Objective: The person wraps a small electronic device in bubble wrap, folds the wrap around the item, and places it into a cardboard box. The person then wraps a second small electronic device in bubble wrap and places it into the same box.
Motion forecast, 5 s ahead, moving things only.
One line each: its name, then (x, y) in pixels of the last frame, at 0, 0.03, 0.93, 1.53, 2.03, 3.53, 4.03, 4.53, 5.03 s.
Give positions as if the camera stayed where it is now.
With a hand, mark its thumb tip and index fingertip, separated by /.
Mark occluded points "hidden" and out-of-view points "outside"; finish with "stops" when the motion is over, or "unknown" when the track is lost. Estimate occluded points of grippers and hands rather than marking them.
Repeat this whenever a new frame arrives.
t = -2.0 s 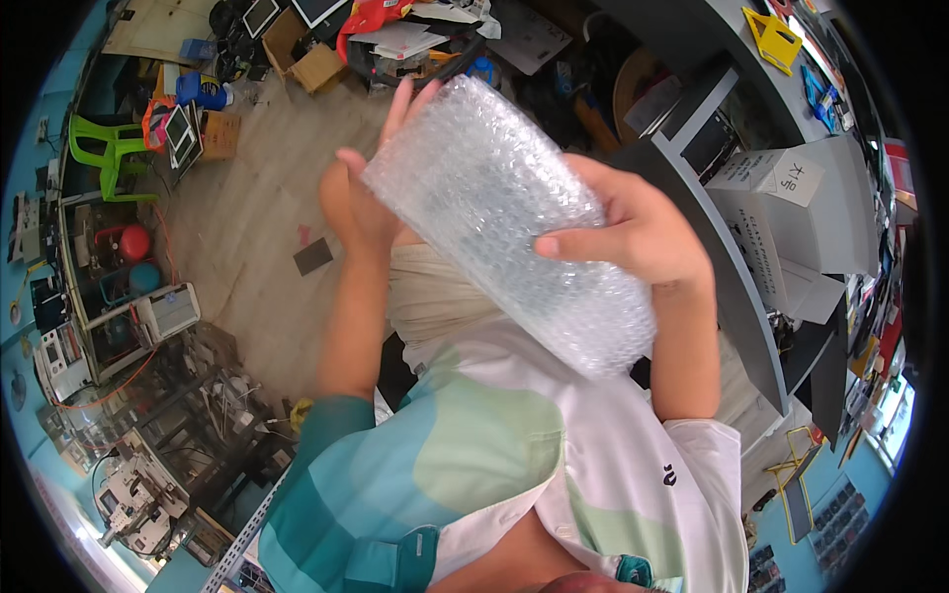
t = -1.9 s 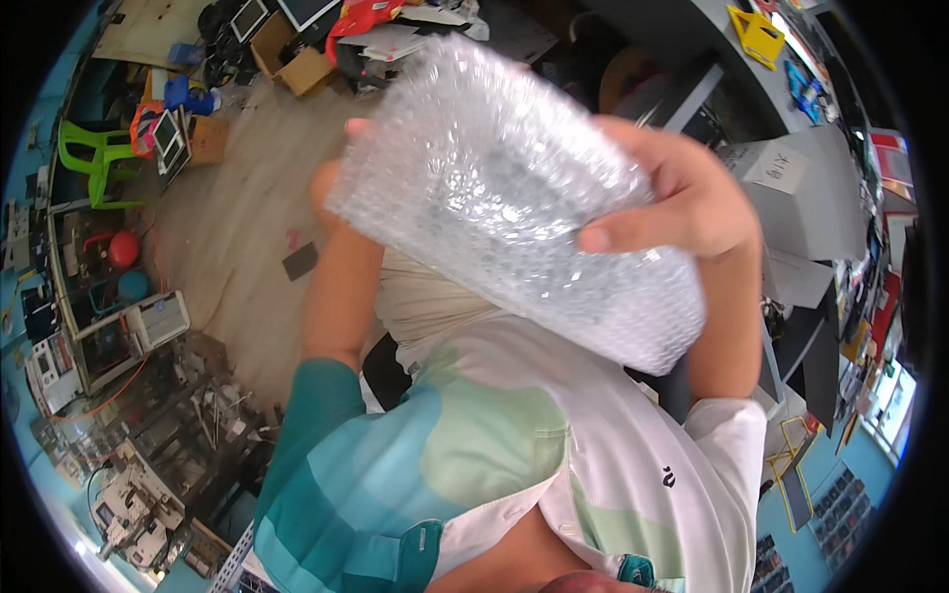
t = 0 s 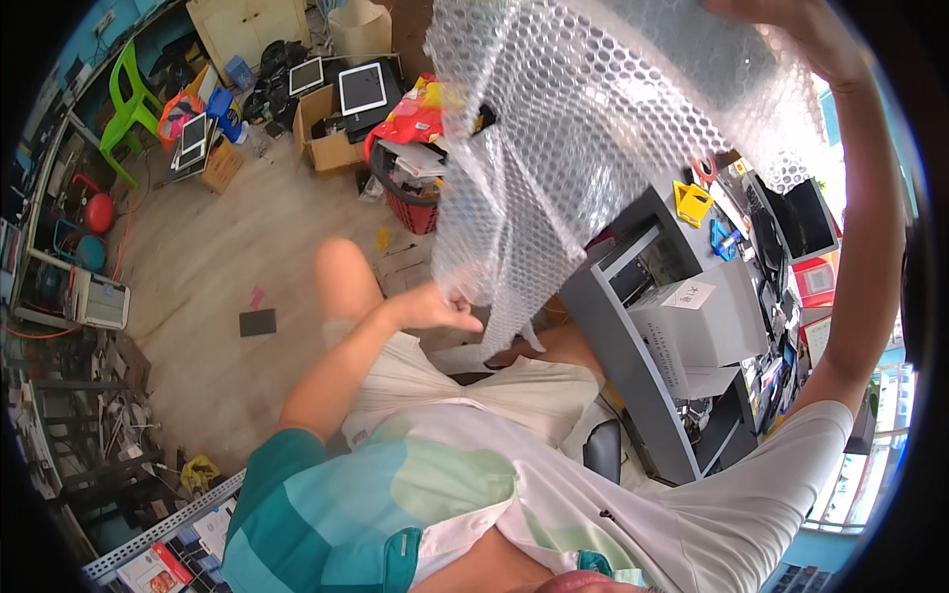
large bubble wrap bundle: (623, 89) (625, 86) (616, 99) (549, 130) (533, 161) (438, 163) (462, 175) (460, 189) (466, 197)
left hand: (472, 319)/(487, 287) (479, 326)/(496, 294) (546, 205)/(501, 134) (441, 191)/(510, 180) (397, 227)/(490, 147) (353, 182)/(375, 177) (382, 198)/(408, 187) (380, 206)/(396, 193) (388, 214)/(404, 200)
right hand: (717, 13)/outside (718, 12)/outside (680, 84)/(638, 25) (632, 129)/(584, 57) (518, 244)/(510, 165) (650, 341)/(657, 325) (643, 344)/(655, 327) (641, 362)/(650, 338) (640, 341)/(621, 322)

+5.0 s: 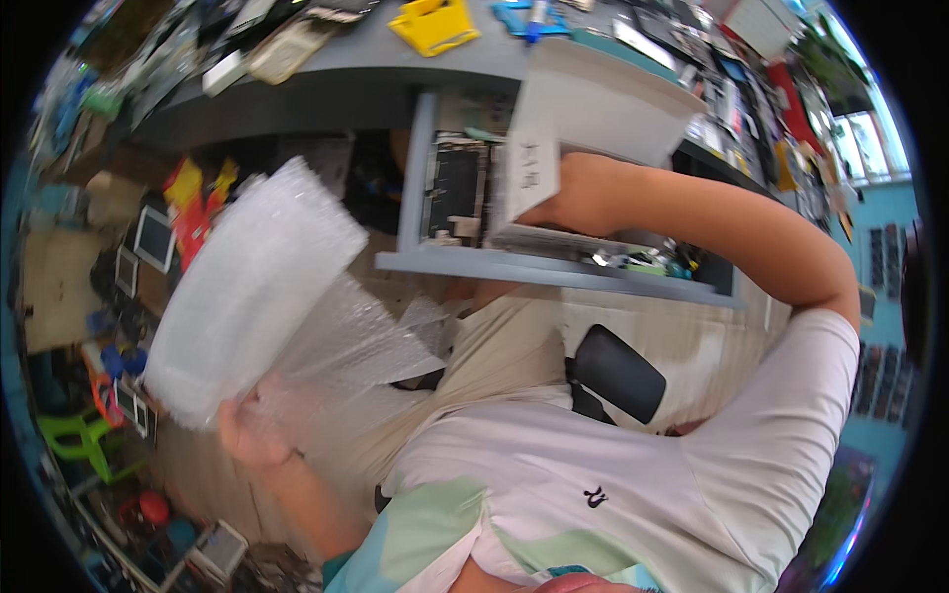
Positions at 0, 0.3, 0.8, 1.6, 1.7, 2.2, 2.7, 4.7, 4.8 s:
large bubble wrap bundle: (255, 294) (270, 288) (293, 285) (295, 279) (296, 276) (336, 294) (324, 363) (158, 432) (161, 405)
phone part in small bubble sleeve: hidden hidden hidden (656, 156) (675, 138) (550, 150) (309, 330) hidden hidden
left hand: (226, 396)/(223, 365) (239, 396)/(235, 359) (249, 388)/(248, 352) (247, 378)/(244, 347) (247, 376)/(244, 344) (283, 379)/(283, 343) (280, 392)/(282, 335) (206, 541)/(158, 408) (200, 477)/(183, 401)
right hand: (551, 218)/(510, 218) (537, 214)/(519, 214) (567, 203)/(542, 194) (686, 129)/(674, 104) (706, 107)/(695, 71) (567, 106)/outside (244, 328)/(205, 294) (193, 415)/(177, 447) (212, 417)/(186, 441)

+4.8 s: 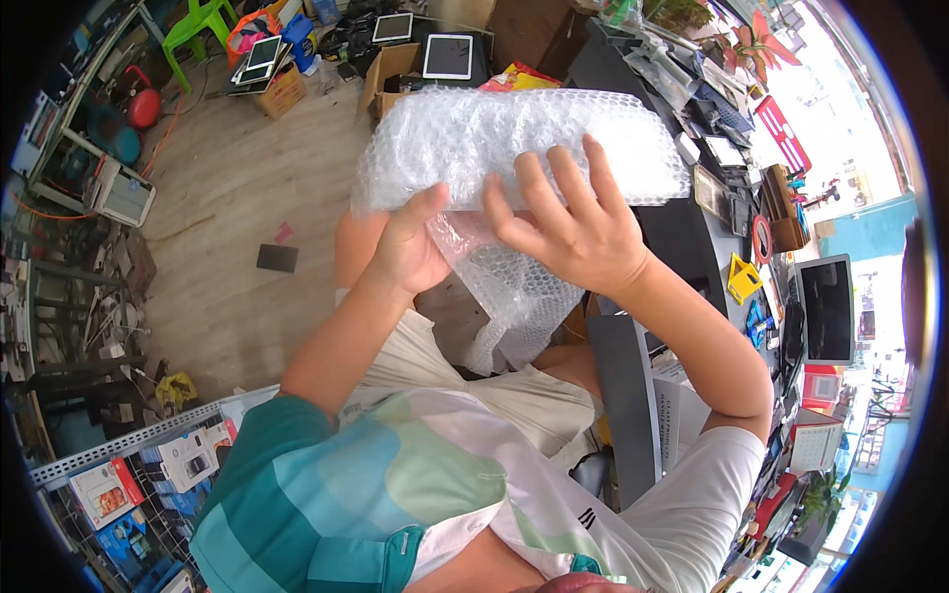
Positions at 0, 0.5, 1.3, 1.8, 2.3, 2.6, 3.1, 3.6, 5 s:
large bubble wrap bundle: (519, 148) (507, 173) (491, 180) (509, 161) (539, 188) (542, 169) (603, 196) (605, 197) (667, 193)
left hand: (428, 191)/(479, 158) (454, 207)/(484, 152) (410, 174)/(506, 145) (439, 167)/(476, 154) (475, 192)/(507, 151) (467, 157)/(516, 127) (533, 233)/(557, 211) (507, 172)/(536, 171) (556, 246)/(572, 239)
right hand: (520, 210)/(505, 184) (560, 219)/(564, 133) (590, 193)/(582, 160) (571, 212)/(575, 165) (595, 242)/(593, 163) (609, 233)/(598, 159) (669, 246)/(639, 172) (656, 250)/(639, 195) (690, 216)/(685, 185)

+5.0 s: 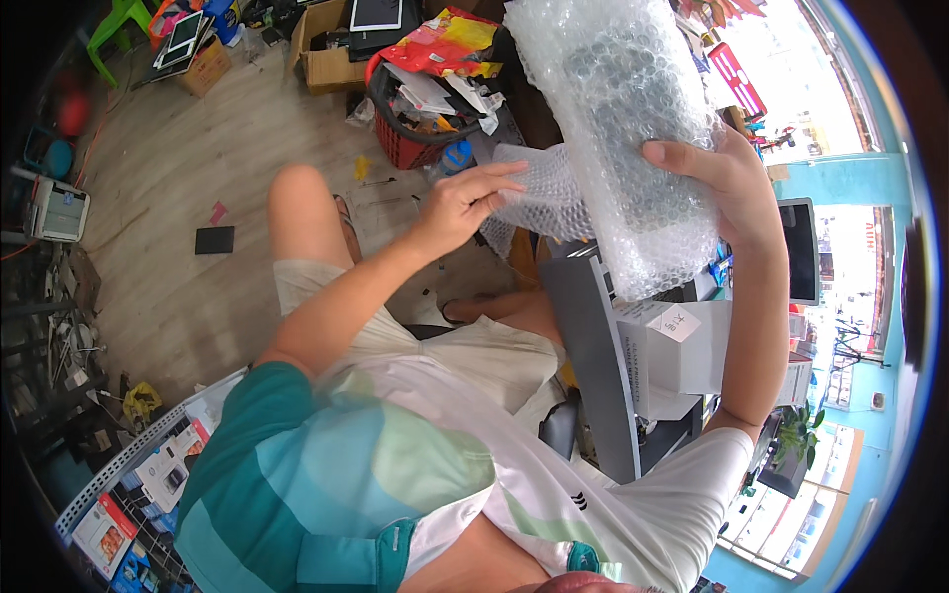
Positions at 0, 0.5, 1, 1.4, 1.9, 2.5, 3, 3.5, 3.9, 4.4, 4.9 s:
large bubble wrap bundle: (623, 133) (585, 128) (540, 141) (522, 162) (526, 172) (521, 188) (510, 154) (574, 158) (700, 257) (760, 358) (761, 391)
left hand: (501, 196)/(517, 187) (462, 101)/(516, 120) (414, 86)/(510, 103) (461, 174)/(485, 132) (417, 143)/(488, 140) (422, 147)/(475, 148) (455, 176)/(484, 124) (454, 99)/(507, 101) (558, 325)/(604, 226) (667, 270)/(683, 266) (684, 333)/(750, 272)
right hand: (654, 157)/(644, 125) (633, 197)/(645, 133) (598, 180)/(581, 133) (571, 235)/(590, 128) (573, 216)/(569, 135) (543, 219)/(504, 179) (547, 192)/(581, 83) (622, 215)/(617, 133) (729, 282)/(728, 211) (769, 385)/(780, 340) (761, 429)/(761, 376)

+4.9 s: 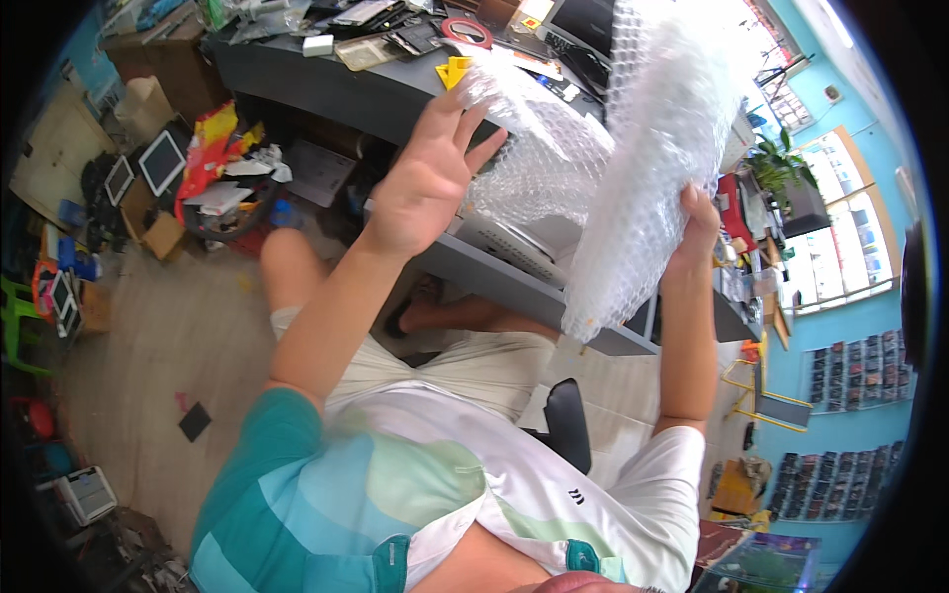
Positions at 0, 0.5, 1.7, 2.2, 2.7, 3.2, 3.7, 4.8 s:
large bubble wrap bundle: (652, 156) (691, 279) (728, 281) (629, 214) (629, 201) (641, 219) (632, 195) (597, 146)
white cardboard box with labeled flap: (526, 240) (526, 240) (526, 240) (526, 240) (526, 240) (526, 240) (526, 240) (524, 219)
left hand: (446, 188)/(467, 71) (587, 232)/(600, 191) (578, 213)/(610, 227) (517, 175)/(499, 122) (478, 137)/(467, 86) (504, 202)/(553, 188) (578, 269)/(611, 165) (494, 193)/(501, 154)
right hand: (687, 191)/(642, 144) (674, 259)/(657, 221) (669, 306)/(650, 224) (646, 268)/(643, 208) (618, 248)/(648, 213) (624, 284)/(643, 221) (590, 258)/(637, 213) (589, 194)/(635, 157)

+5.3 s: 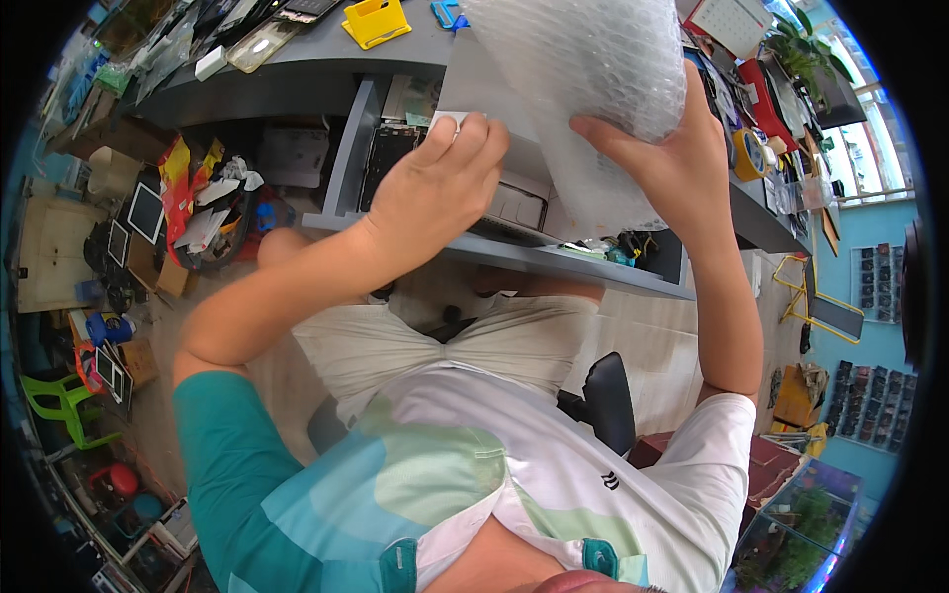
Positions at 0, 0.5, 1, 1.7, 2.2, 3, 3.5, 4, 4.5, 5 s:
large bubble wrap bundle: (586, 89) (583, 90) (584, 93) (581, 84) (574, 79) (573, 68) (546, 73) (531, 75) (514, 81) (471, 141)
white cardboard box with labeled flap: (512, 170) (489, 160) (489, 160) (489, 160) (489, 160) (489, 160) (489, 160) (489, 160) (480, 167) (508, 193)
thin phone frame: (519, 205) (519, 205) (535, 214) (525, 195) (469, 195) (363, 31) hidden hidden hidden hidden
left hand: (466, 172)/(479, 144) (455, 208)/(470, 184) (485, 195)/(503, 174) (466, 169)/(480, 163) (432, 170)/(430, 156) (331, 25)/(324, 16) (355, 15)/outside outside (427, 153)/(394, 98) (390, 143)/(384, 106)
right hand: (583, 126)/(634, 66) (576, 120)/(621, 54) (574, 115)/(611, 54) (575, 105)/(614, 48) (577, 99)/(601, 50) (584, 104)/(610, 45) (554, 112)/(586, 51) (545, 108)/(572, 45) (536, 124)/(561, 50) (533, 168)/(520, 104)

